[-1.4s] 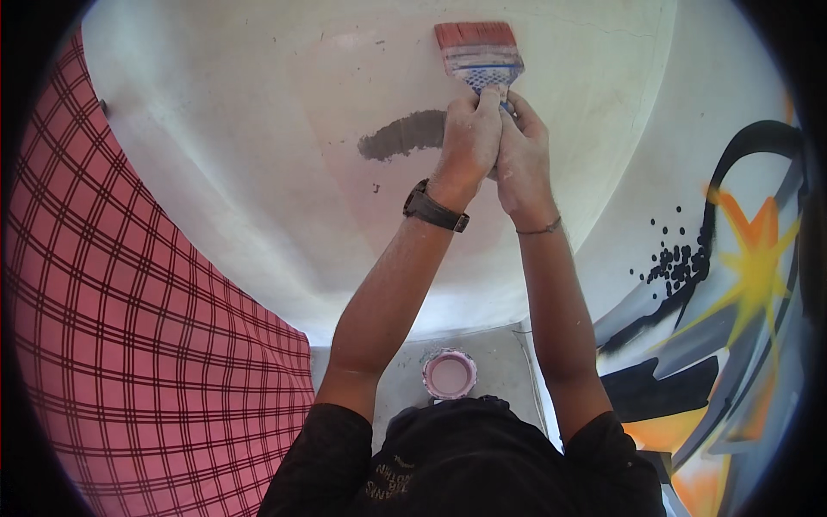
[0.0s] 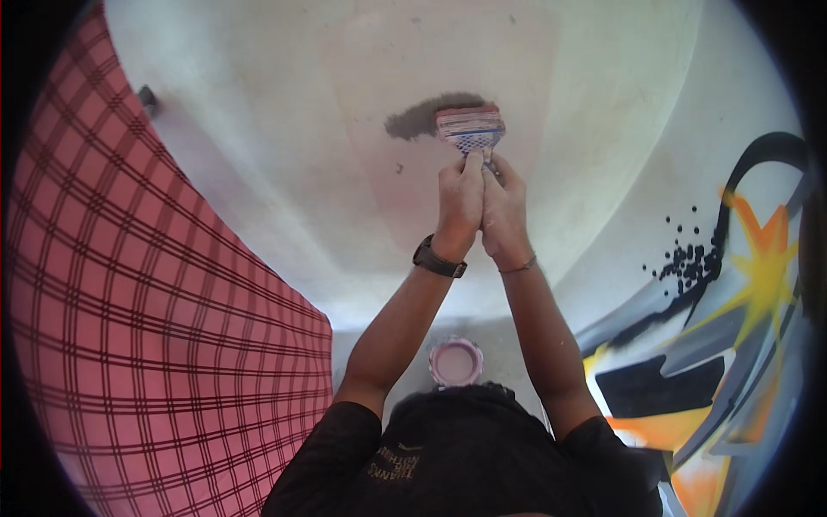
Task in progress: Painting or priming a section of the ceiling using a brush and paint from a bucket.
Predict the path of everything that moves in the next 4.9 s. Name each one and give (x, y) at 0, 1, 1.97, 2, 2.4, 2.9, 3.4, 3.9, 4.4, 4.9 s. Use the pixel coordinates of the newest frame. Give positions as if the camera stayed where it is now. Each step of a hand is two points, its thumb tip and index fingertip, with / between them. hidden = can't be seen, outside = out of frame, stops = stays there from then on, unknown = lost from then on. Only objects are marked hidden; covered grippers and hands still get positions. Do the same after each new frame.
wide paintbrush with blue handle and red bristles: (473, 132) (452, 239) (445, 196) (443, 184) (421, 52) (456, 145) (466, 246) (467, 224) (460, 93) (463, 141)
left hand: (478, 159)/(494, 177) (455, 255)/(465, 264) (448, 213)/(464, 232) (446, 204)/(463, 222) (429, 87)/(459, 105) (454, 173)/(471, 185) (466, 263)/(473, 274) (466, 237)/(477, 250) (461, 111)/(481, 134) (461, 168)/(476, 181)
right hand: (483, 166)/(473, 158) (457, 266)/(450, 264) (453, 224)/(447, 219) (452, 215)/(446, 209) (444, 106)/(440, 92) (463, 189)/(458, 175) (468, 271)/(464, 266) (471, 243)/(463, 242) (473, 127)/(461, 123) (471, 182)/(464, 170)

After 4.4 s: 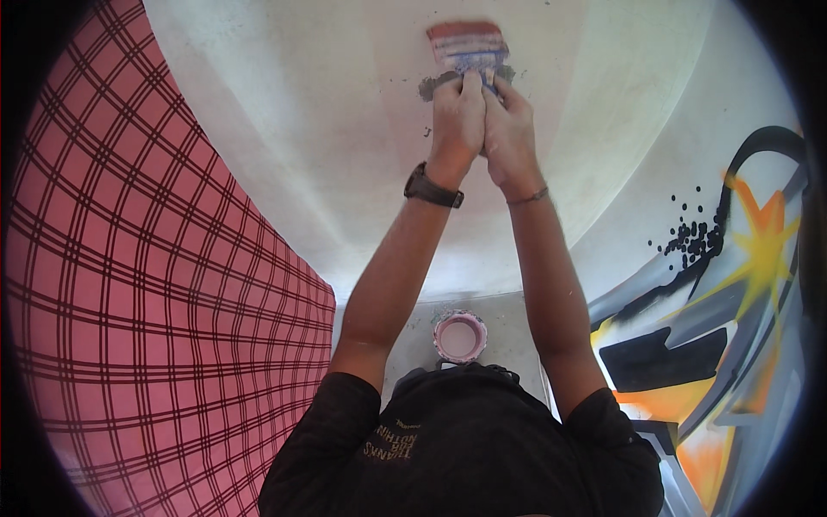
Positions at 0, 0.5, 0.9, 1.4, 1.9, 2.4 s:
wide paintbrush with blue handle and red bristles: (470, 54) (470, 106) (475, 216) (559, 115) (423, 129) (518, 109)
left hand: (471, 71)/(490, 95) (468, 132)/(483, 147) (478, 231)/(487, 240) (549, 145)/(561, 157) (432, 169)/(449, 169) (533, 135)/(550, 142)
right hand: (484, 85)/(470, 83) (478, 146)/(471, 135) (483, 238)/(479, 235) (547, 153)/(549, 137) (440, 178)/(440, 154) (546, 153)/(539, 129)

